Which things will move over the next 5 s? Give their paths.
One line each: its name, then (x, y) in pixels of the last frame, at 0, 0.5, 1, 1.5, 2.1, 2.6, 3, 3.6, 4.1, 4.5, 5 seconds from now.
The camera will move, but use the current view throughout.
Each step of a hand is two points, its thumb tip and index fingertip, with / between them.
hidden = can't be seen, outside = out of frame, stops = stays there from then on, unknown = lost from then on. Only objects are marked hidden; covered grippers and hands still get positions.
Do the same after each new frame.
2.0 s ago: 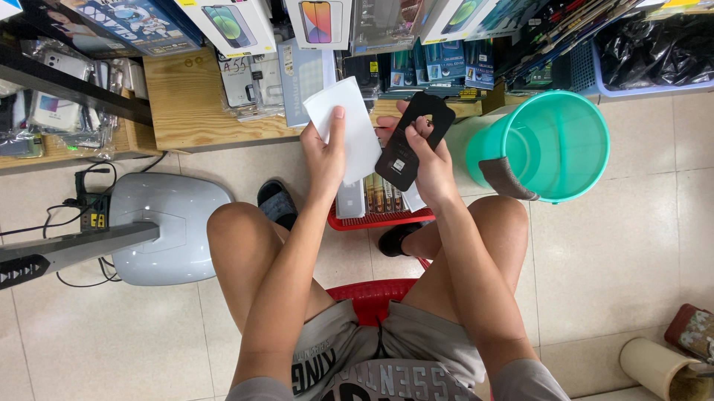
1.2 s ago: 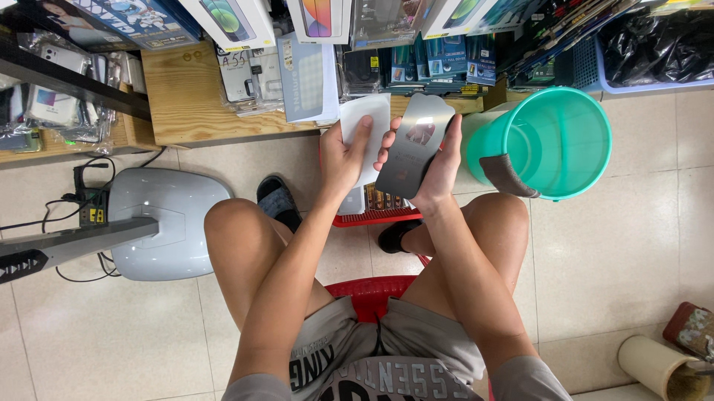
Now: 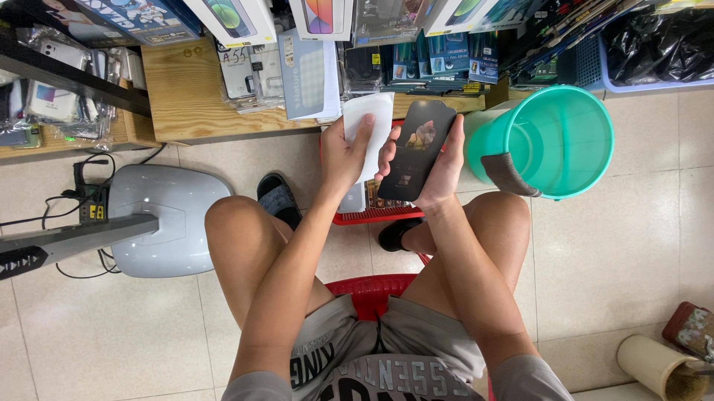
black screen protector: (416, 150) (411, 148) (420, 131) (449, 115) (445, 116) (428, 122) (393, 118) hidden hidden hidden hidden
white protective sleeve: (367, 131) (367, 132) (368, 133) (373, 137) (376, 139) (378, 141) (375, 141) (372, 141) (371, 133) (359, 127) (410, 170)
left hand: (388, 115)/(390, 137) (385, 117)/(391, 140) (375, 123)/(373, 124) (386, 133)/(387, 129) (386, 136)/(389, 134) (393, 134)/(398, 133) (385, 127)/(386, 124) (384, 128)/(386, 122) (358, 118)/(351, 112) (349, 118)/(340, 111) (357, 117)/(350, 109)
right hand: (466, 122)/(392, 133) (455, 119)/(385, 129) (458, 111)/(410, 98) (478, 108)/(500, 89) (481, 106)/(494, 93) (444, 107)/(492, 94) (414, 115)/(405, 110) (398, 126)/(400, 119) (372, 144)/(398, 110) (360, 155)/(375, 122) (411, 191)/(424, 175)

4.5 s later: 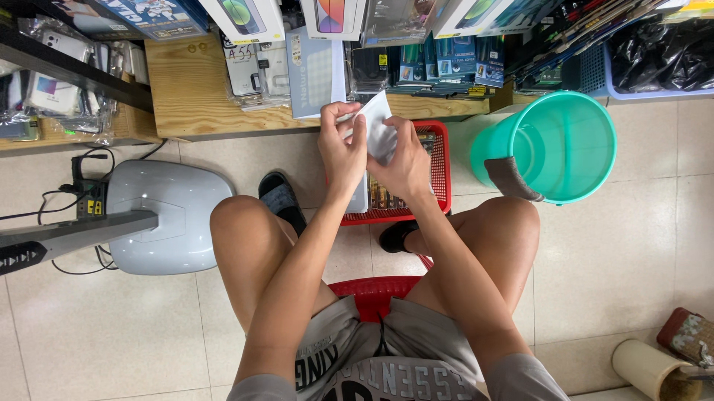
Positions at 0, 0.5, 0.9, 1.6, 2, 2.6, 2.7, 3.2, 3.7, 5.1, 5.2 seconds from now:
white protective sleeve: (376, 129) (414, 171) (412, 168) (417, 179) stops
black screen protector: hidden hidden hidden hidden hidden hidden hidden hidden (400, 122) (452, 130) (430, 137)
white protective sleeve: (358, 198) (358, 198) (360, 197) (363, 194) (364, 192) (382, 160) (382, 163) (380, 157) (400, 140) (378, 138) (385, 139)
left hand: (360, 119)/(351, 112) (369, 118)/(361, 109) (372, 117)/(366, 112) (374, 120)/(368, 115) (378, 118)/(373, 111) (373, 114)/(350, 102) (369, 109)/(355, 105) (382, 119)/(352, 105) (387, 156)/(396, 102) (363, 116)/(353, 97) (356, 113)/(349, 89)
right hand: (370, 156)/(386, 123) (414, 193)/(427, 177) (411, 190)/(421, 175) (356, 179)/(363, 176) (361, 171)/(370, 170) (368, 211)/(377, 164) (369, 213)/(372, 164) (369, 186)/(378, 172) (409, 131)/(407, 131) (508, 124)/(439, 84) (475, 121)/(411, 104)

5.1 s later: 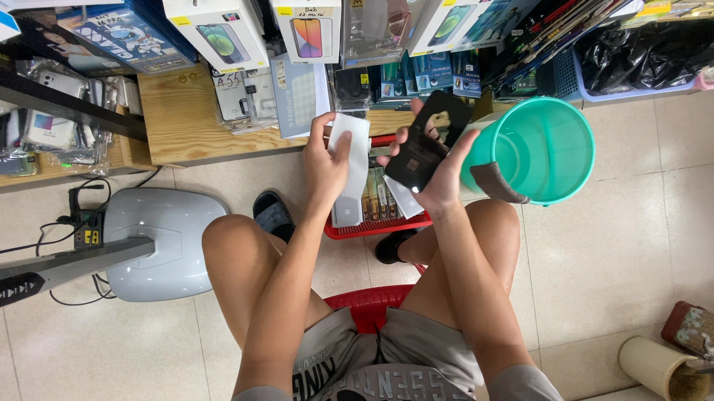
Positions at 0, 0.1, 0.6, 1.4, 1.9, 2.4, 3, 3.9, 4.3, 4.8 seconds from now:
black screen protector: (428, 141) (410, 149) (390, 155) (384, 156) (385, 157) (384, 158) (384, 157) (386, 157) (394, 146) (383, 142)
white protective sleeve: (349, 154) (354, 155) (353, 144) (352, 133) (352, 134) (352, 134) (351, 133) (351, 133) (355, 132) (360, 149)
left hand: (345, 134)/(335, 117) (339, 132)/(330, 109) (358, 132)/(369, 119) (365, 135)/(369, 122) (368, 137)/(371, 123) (367, 135)/(370, 122) (367, 139)/(369, 126) (366, 139)/(369, 126) (343, 146)/(344, 125) (366, 146)/(349, 122)
right hand: (479, 133)/(413, 100) (450, 132)/(390, 120) (418, 135)/(387, 134) (409, 136)/(379, 134) (409, 136)/(383, 137) (409, 136)/(383, 136) (408, 134)/(380, 132) (414, 137)/(384, 133) (416, 141)/(392, 129) (365, 158)/(400, 120)

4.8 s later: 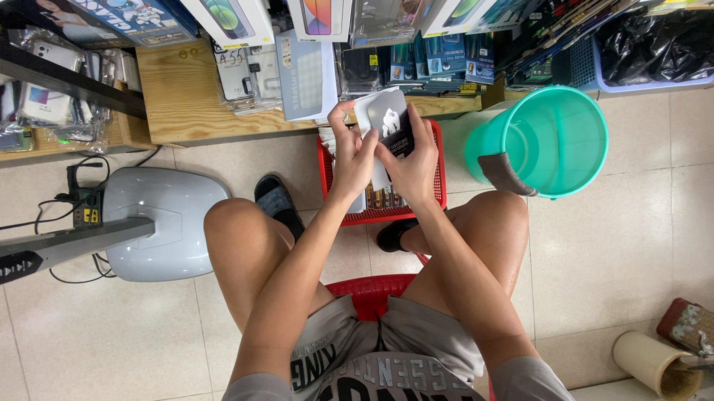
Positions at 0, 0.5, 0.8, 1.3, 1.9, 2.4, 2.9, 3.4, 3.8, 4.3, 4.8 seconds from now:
black screen protector: (392, 127) (399, 136) (422, 122) (408, 136) (402, 140) (401, 142) (428, 121) (450, 121) (447, 119) (438, 121) (394, 124)
white protective sleeve: (368, 134) (361, 125) (345, 122) (365, 129) (365, 129) (365, 127) (366, 135) (381, 139) (388, 136) (392, 139) (378, 146)
left hand: (375, 131)/(357, 105) (374, 121)/(336, 84) (344, 106)/(322, 89) (368, 114)/(372, 117) (374, 120)/(376, 126) (374, 120)/(376, 122) (358, 117)/(352, 92) (377, 135)/(374, 130) (382, 141)/(393, 143) (396, 141)/(399, 132) (382, 129)/(384, 119)
right hand: (372, 143)/(411, 105) (379, 135)/(386, 122) (414, 119)/(419, 102) (446, 116)/(389, 118) (433, 119)/(397, 127) (431, 119)/(393, 126) (463, 115)/(425, 95) (455, 114)/(499, 92) (455, 113)/(494, 99) (429, 115)/(487, 95) (397, 128)/(392, 124)

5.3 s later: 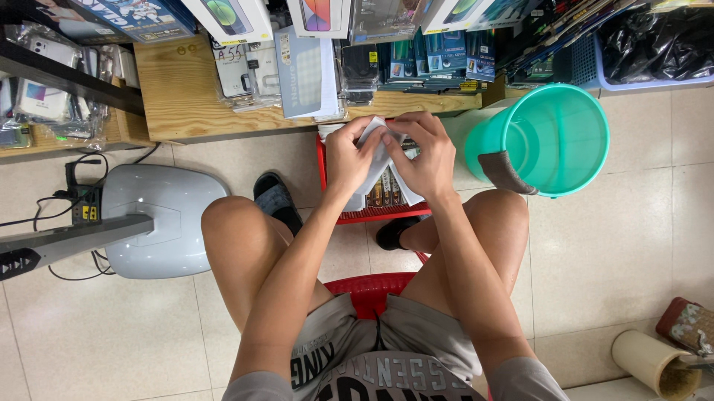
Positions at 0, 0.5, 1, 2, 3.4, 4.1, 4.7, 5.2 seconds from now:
white protective sleeve: (374, 150) (380, 145) (380, 148) (392, 161) (412, 171) (414, 171) (411, 176) (411, 176)
white protective sleeve: (355, 202) (355, 202) (355, 202) (355, 202) (355, 202) (355, 202) (355, 202) (358, 158)
left hand: (380, 129)/(384, 119) (376, 118)/(384, 117) (370, 120)/(376, 124) (348, 107)/(347, 106) (372, 115)/(367, 110) (377, 117)/(372, 112) stops
right hand: (385, 135)/(388, 129) (379, 141)/(386, 122) (375, 144)/(383, 127) (388, 185)/(404, 166) (406, 192)/(431, 178) (409, 181)/(421, 175) (391, 166)/(401, 157) (362, 150)/(369, 145)

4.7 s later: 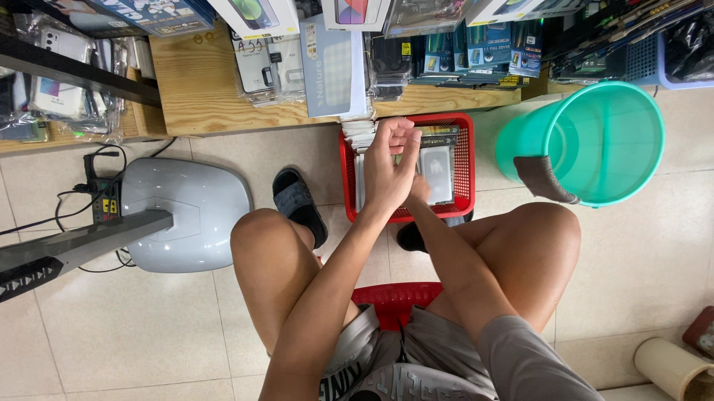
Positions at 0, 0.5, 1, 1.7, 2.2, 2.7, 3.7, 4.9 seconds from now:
black screen protector: hidden hidden hidden hidden hidden hidden (484, 153) (434, 147)
white protective sleeve: (361, 184) (379, 157) (398, 128) (403, 147) (432, 158) (430, 161) (442, 178) (399, 137)
left hand: (419, 134)/(410, 127) (415, 135)/(409, 127) (421, 135)/(372, 102) (429, 150)/(390, 105) (422, 167)/(431, 120) (415, 172)/(439, 123) (453, 207)/(455, 136) (414, 132)/(412, 151)
right hand: (416, 168)/(427, 158) (387, 153)/(394, 147) (399, 145)/(409, 143) (441, 175)/(439, 154) (460, 150)/(446, 145) (442, 164)/(437, 154) (465, 177)/(466, 135) (470, 128)/(424, 123)

